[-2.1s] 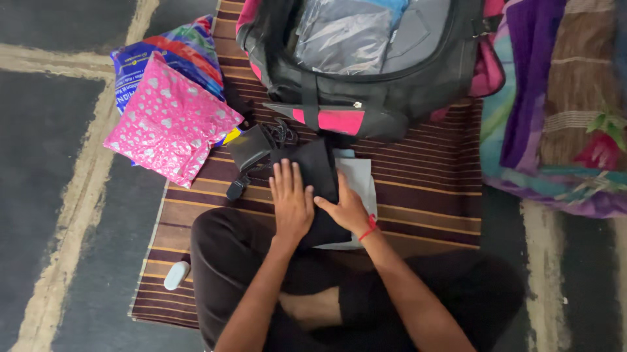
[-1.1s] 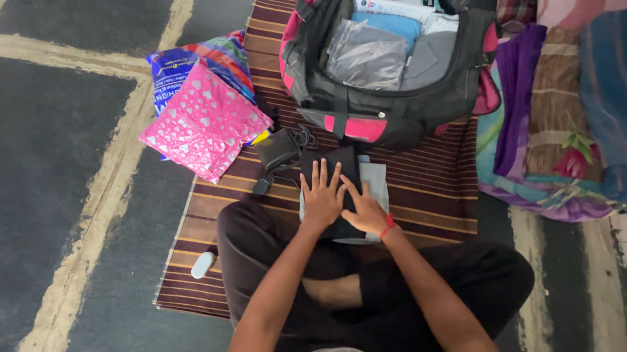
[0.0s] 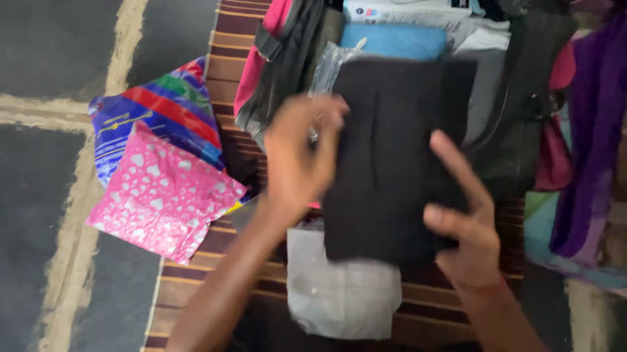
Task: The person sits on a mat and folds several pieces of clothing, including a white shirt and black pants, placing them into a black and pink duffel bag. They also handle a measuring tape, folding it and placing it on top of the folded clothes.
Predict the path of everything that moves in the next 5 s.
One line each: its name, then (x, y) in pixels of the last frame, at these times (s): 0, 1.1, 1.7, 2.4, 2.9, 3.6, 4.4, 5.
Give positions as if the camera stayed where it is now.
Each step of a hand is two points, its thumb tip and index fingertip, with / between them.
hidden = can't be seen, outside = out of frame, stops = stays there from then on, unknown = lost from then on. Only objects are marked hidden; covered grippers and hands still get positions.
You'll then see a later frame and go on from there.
folded black pants: (397, 161) (323, 74) (318, 69) (314, 66) (317, 97) stops
folded white collared shirt: (343, 288) (343, 288) (343, 288) (343, 288) (343, 288) (343, 250) (340, 247) (381, 260)
left hand: (335, 127)/(337, 120) (297, 101)/(305, 63) (330, 134)/(309, 76) (330, 127)/(308, 82) (330, 261)/(328, 249) (326, 237)/(296, 231) (330, 268)/(323, 234) (338, 310)/(364, 311)
right hand: (420, 221)/(423, 166) (317, 128)/(323, 90) (320, 63)/(340, 45) (338, 84)/(329, 49) (409, 239)/(406, 240) (345, 248)/(352, 215) (350, 236)/(354, 209) (430, 217)/(398, 211)

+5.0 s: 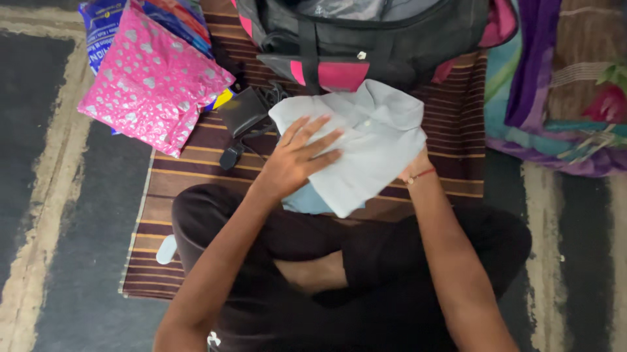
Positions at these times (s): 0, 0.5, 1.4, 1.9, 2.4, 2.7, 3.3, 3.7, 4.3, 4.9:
folded white collared shirt: (355, 145) (331, 156) (337, 159) (330, 159) (339, 160) (341, 156) (337, 138) (327, 146) (335, 144) (335, 144)
black-and-white striped tape: (274, 96) (274, 96) (274, 96) (274, 96) (274, 96) (274, 96) (274, 96) (270, 101) (279, 92) (316, 107)
left hand: (319, 162)/(339, 152) (301, 156)/(281, 156) (300, 144)/(287, 139) (311, 152)/(278, 139) (314, 160)/(283, 141) (311, 171)/(285, 150) (305, 167)/(290, 148) (282, 154)/(278, 142) (300, 133)/(297, 126) (308, 149)/(302, 145)
right hand: (393, 115)/(369, 118) (362, 133)/(355, 137) (371, 166)/(369, 149) (355, 141)/(363, 122) (320, 178)/(326, 136) (323, 174)/(331, 135) (317, 175)/(317, 142) (311, 158)/(310, 146) (312, 138)/(309, 116) (365, 132)/(372, 136)

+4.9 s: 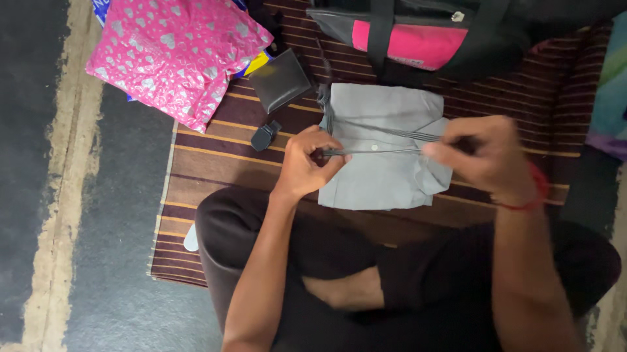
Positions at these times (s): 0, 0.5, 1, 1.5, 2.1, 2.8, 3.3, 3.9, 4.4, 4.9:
black-and-white striped tape: (377, 132) (444, 137) (477, 123) (436, 121) (382, 135) (376, 166) (391, 153) (382, 163) (375, 155) (369, 154)
left hand: (343, 155)/(338, 150) (324, 146)/(322, 148) (290, 127)/(293, 125) (314, 128)/(311, 121) (356, 158)/(361, 135) (370, 220)/(370, 227) (350, 151)/(353, 164) (357, 157)/(367, 162) (346, 158)/(349, 121) (348, 136)/(357, 121)
right hand: (431, 150)/(438, 154) (576, 110)/(586, 130) outside/(625, 115) (546, 97)/(539, 119) (400, 143)/(407, 130) (374, 194)/(335, 167) (443, 146)/(445, 146) (400, 145)/(400, 115) (377, 132)/(371, 130) (377, 128)/(380, 121)

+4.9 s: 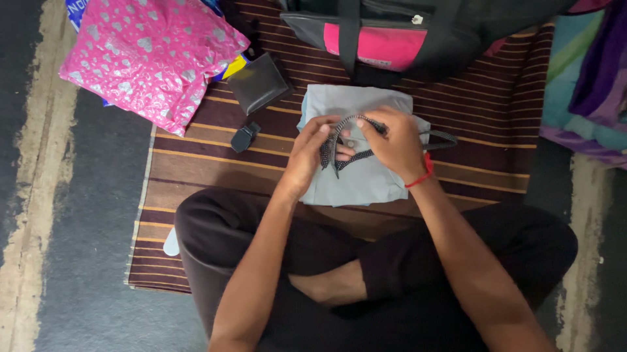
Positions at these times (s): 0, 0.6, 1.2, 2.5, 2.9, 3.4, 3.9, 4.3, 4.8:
black-and-white striped tape: (351, 147) (382, 143) (367, 135) (379, 140) (402, 135) (413, 141) (401, 136) (394, 137) (391, 138)
left hand: (331, 132)/(339, 117) (334, 153)/(330, 104) (331, 137)/(328, 121) (332, 132)/(318, 109) (324, 135)/(310, 107) (344, 146)/(326, 115) (336, 149)/(340, 145) (340, 155)/(338, 143) (326, 152)/(327, 145)
right hand: (358, 123)/(361, 116) (337, 147)/(326, 135) (360, 121)/(359, 130) (345, 131)/(344, 124) (343, 142)/(336, 139) (365, 164)/(366, 149) (360, 154)/(355, 149) (354, 153)/(349, 147) (345, 159)/(348, 154)

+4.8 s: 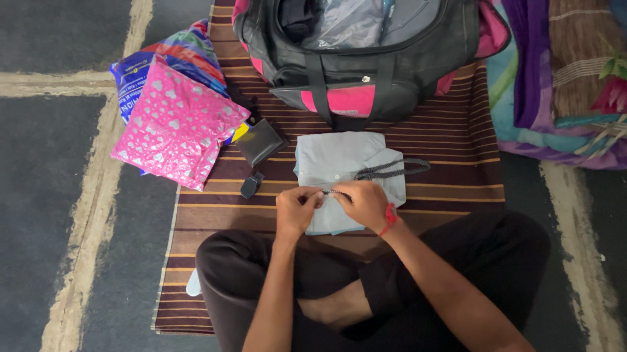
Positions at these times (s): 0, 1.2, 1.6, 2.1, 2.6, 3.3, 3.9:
black-and-white striped tape: (367, 175) (359, 156) (358, 158) (329, 181) (338, 154) (339, 162) (311, 166)
left hand: (320, 194)/(320, 189) (236, 173)/(235, 171) (222, 179)/(221, 177) (208, 171)/(205, 169) (202, 171)/(200, 171) (205, 173)/(204, 172) (235, 166)/(231, 162)
right hand: (332, 195)/(335, 191) (474, 115)/(475, 118) (480, 121)/(480, 123) (423, 185)/(429, 184) (461, 141)/(473, 158) (462, 141)/(459, 148) (370, 176)/(372, 150)

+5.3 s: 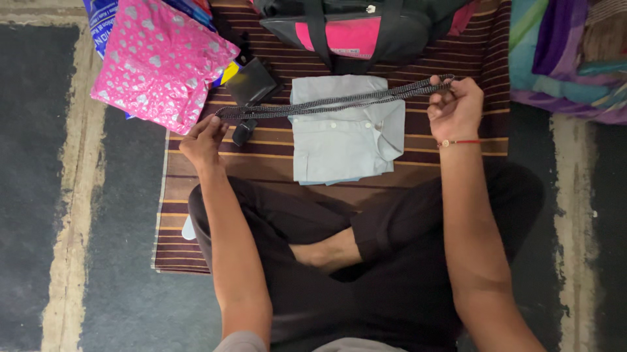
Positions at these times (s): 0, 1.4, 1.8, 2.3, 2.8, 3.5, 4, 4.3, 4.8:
black-and-white striped tape: (333, 104) (338, 106) (343, 106) (327, 113) (328, 110) (325, 111) (323, 112) (323, 113) (326, 133)
left hand: (216, 118)/(213, 115) (208, 124)/(204, 122) (224, 124)/(219, 121) (317, 136)/(318, 133) (325, 141)/(327, 135) (330, 142)/(330, 130) (335, 143)/(337, 126) (334, 142)/(332, 131) (302, 132)/(296, 130)
right hand: (454, 81)/(452, 83) (464, 81)/(469, 76) (464, 79)/(481, 69) (340, 131)/(339, 122) (336, 136)/(328, 119) (334, 136)/(334, 111) (338, 136)/(337, 116) (337, 137)/(333, 125) (347, 133)/(347, 137)

